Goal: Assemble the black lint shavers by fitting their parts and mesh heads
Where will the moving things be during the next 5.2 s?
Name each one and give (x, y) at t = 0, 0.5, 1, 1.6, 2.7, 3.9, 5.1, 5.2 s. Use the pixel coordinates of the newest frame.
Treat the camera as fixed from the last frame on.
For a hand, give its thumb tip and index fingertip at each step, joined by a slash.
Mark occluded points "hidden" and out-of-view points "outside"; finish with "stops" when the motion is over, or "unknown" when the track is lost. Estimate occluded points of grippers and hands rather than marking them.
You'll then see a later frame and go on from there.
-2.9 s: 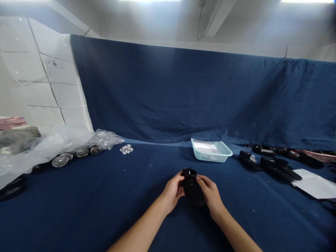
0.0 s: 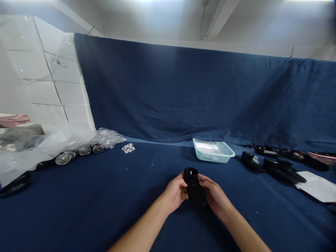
left hand: (188, 187)/(191, 173) (188, 185)/(192, 174) (187, 180)/(191, 177) (188, 186)/(191, 178) (187, 175)/(191, 178) (190, 183)/(193, 175) (187, 178)/(191, 177) unknown

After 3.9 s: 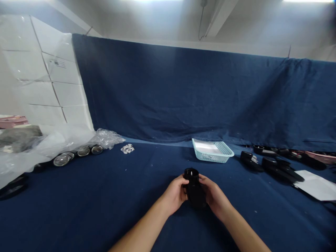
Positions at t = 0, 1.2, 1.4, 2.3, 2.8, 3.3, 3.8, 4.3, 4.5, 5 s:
black lint shaver body: (195, 188) (195, 191) (195, 191) (195, 192) (194, 188) (192, 185) stops
right hand: (200, 180)/(195, 174) (199, 178)/(195, 176) (200, 178)/(195, 176) (200, 184)/(194, 175) (199, 180)/(194, 176) (198, 180)/(196, 177) (198, 179)/(198, 177) (201, 180)/(202, 175) (203, 179)/(204, 175) (195, 179)/(194, 176)

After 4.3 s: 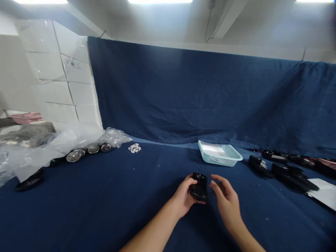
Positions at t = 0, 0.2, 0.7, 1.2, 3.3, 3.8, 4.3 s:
left hand: (197, 182)/(199, 175) (197, 182)/(199, 176) (194, 180)/(197, 174) (195, 182)/(199, 175) (192, 178)/(205, 185) (190, 176)/(202, 180) (191, 173)/(196, 173)
right hand: (212, 182)/(212, 177) (213, 182)/(213, 177) (205, 181)/(203, 178) (207, 180)/(204, 175) unknown

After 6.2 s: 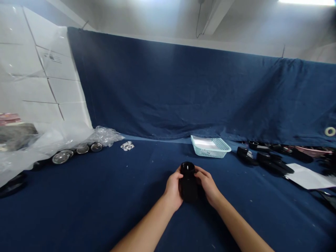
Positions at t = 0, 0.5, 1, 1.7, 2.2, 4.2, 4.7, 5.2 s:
black lint shaver body: (188, 183) (189, 180) (188, 182) (196, 175) (190, 173) hidden hidden hidden
left hand: (184, 176)/(186, 164) (184, 177)/(184, 163) (184, 176)/(185, 164) (189, 171)/(190, 163) (184, 167)/(187, 166) unknown
right hand: (195, 174)/(190, 166) (197, 181)/(189, 164) (195, 175)/(188, 167) (198, 166)/(192, 169) (193, 169)/(193, 163) (125, 151)/(128, 146) (125, 149)/(128, 145) (124, 137)/(125, 136)

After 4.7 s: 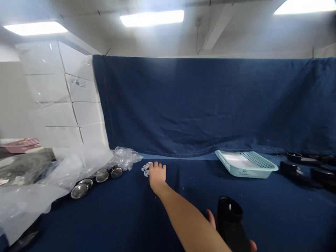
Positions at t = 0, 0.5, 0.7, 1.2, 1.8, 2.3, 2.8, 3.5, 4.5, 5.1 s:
black lint shaver body: hidden hidden (224, 229) (224, 226) (227, 228) (226, 227) (227, 216) (232, 202) stops
small white blade rotor: hidden (150, 157) (192, 161) (233, 195) (235, 202) (234, 201) (233, 194) (241, 185) stops
right hand: (149, 171)/(152, 166) (153, 159)/(153, 157) (195, 162)/(194, 156) (239, 197)/(234, 193) (243, 201)/(236, 199) (242, 201)/(236, 200) (241, 196)/(236, 194) (250, 187)/(241, 183) (253, 191)/(242, 185) (249, 187)/(243, 185)

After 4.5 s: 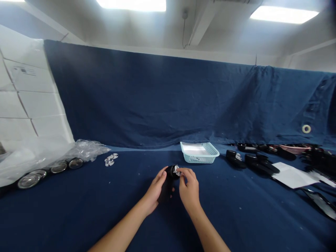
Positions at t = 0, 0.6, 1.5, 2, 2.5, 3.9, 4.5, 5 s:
right hand: (183, 175)/(176, 171) (181, 172)/(179, 171) (183, 175)/(179, 173) (183, 175)/(180, 173) (182, 175)/(179, 173) (185, 173)/(181, 182) (183, 176)/(180, 174) (182, 175)/(180, 176)

